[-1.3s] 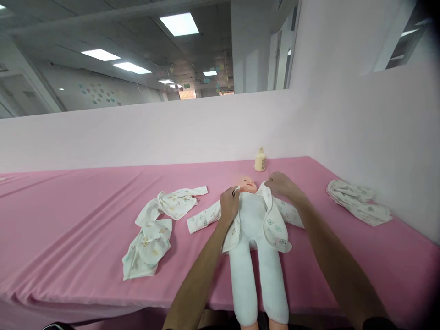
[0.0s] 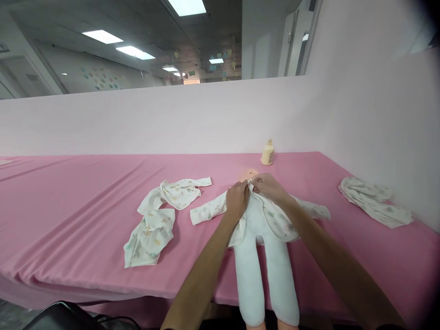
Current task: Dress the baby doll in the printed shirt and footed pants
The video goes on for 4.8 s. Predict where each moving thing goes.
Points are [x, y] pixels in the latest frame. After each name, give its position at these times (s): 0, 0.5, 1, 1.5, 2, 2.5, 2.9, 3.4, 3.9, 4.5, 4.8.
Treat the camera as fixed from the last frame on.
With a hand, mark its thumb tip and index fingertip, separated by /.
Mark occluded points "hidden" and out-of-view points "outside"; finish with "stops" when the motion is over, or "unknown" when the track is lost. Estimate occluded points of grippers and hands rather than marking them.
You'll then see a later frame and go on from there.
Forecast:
left hand: [246, 186]/[249, 188] [247, 188]/[250, 190] [247, 187]/[252, 189] [248, 187]/[253, 189] [249, 188]/[254, 189] [249, 188]/[255, 190] [248, 187]/[252, 193] [247, 186]/[249, 193] [248, 184]/[250, 191] [249, 192]/[247, 188] [239, 194]/[240, 195]
right hand: [251, 184]/[252, 187] [253, 186]/[252, 191] [253, 187]/[249, 184] [254, 188]/[250, 184] [256, 188]/[250, 184] [255, 188]/[250, 188] [254, 189]/[247, 187] [258, 190]/[248, 188] [258, 189]/[251, 182] [253, 192]/[252, 188] [265, 196]/[261, 202]

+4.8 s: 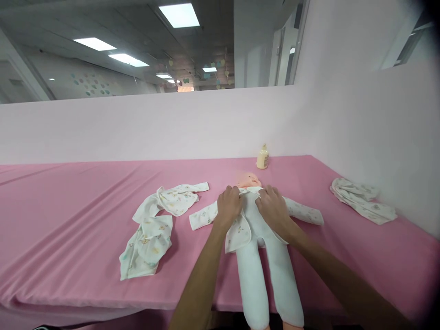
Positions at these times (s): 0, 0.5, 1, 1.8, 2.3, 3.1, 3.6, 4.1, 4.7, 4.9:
left hand: [237, 197]/[238, 198] [241, 191]/[240, 200] [245, 192]/[246, 200] [250, 198]/[252, 204] [253, 199]/[251, 205] [252, 195]/[246, 203] [252, 195]/[252, 201] [245, 210]/[246, 212] [232, 210]/[233, 217] [242, 208]/[240, 216]
right hand: [263, 199]/[259, 205] [261, 194]/[268, 202] [264, 192]/[266, 199] [258, 200]/[250, 193] [259, 204]/[249, 194] [261, 208]/[252, 191] [260, 207]/[252, 195] [271, 211]/[262, 206] [281, 223]/[279, 230] [273, 222]/[275, 229]

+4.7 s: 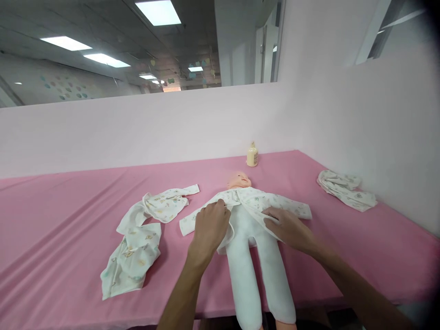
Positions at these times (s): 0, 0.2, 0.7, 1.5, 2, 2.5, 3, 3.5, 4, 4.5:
left hand: [221, 212]/[222, 219] [231, 209]/[229, 218] [241, 211]/[246, 211] [247, 216]/[250, 211] [246, 214]/[250, 217] [246, 213]/[253, 219] [247, 210]/[255, 210] [254, 220]/[253, 217] [247, 218]/[251, 221] [249, 217]/[252, 215]
right hand: [270, 220]/[269, 228] [262, 221]/[265, 227] [259, 212]/[260, 222] [256, 216]/[252, 222] [250, 212]/[248, 208] [248, 211]/[246, 209] [252, 210]/[250, 210] [259, 215]/[258, 213] [257, 217]/[255, 219] [259, 214]/[259, 215]

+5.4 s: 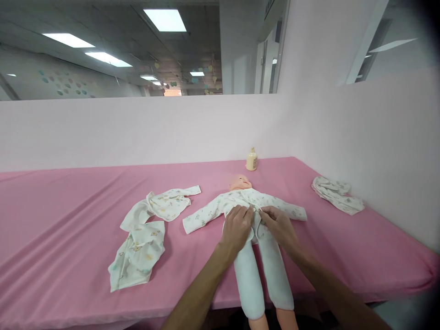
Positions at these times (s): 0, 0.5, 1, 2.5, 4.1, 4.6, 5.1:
printed baby shirt: [245, 204] [244, 205] [244, 205] [245, 206] [249, 213] [250, 210] [250, 201]
left hand: [248, 214]/[253, 208] [250, 216]/[253, 213] [251, 214]/[252, 217] [248, 210]/[249, 218] [239, 248]/[246, 232] [224, 231]/[228, 232] [227, 201]/[221, 213]
right hand: [260, 211]/[259, 218] [258, 212]/[253, 210] [261, 216]/[254, 211] [254, 227]/[246, 214] [283, 242]/[276, 230] [285, 231]/[285, 231] [275, 193]/[276, 201]

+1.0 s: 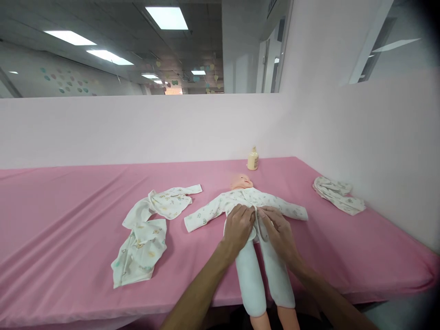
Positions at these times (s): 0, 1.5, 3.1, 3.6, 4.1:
printed baby shirt: [246, 204] [246, 205] [250, 212] [252, 209] [251, 200]
left hand: [253, 213]/[254, 216] [250, 209]/[250, 217] [240, 246]/[248, 231] [226, 229]/[230, 231] [229, 200]/[223, 212]
right hand: [263, 214]/[256, 210] [255, 226]/[247, 213] [284, 241]/[277, 229] [287, 230]/[286, 231] [277, 192]/[278, 201]

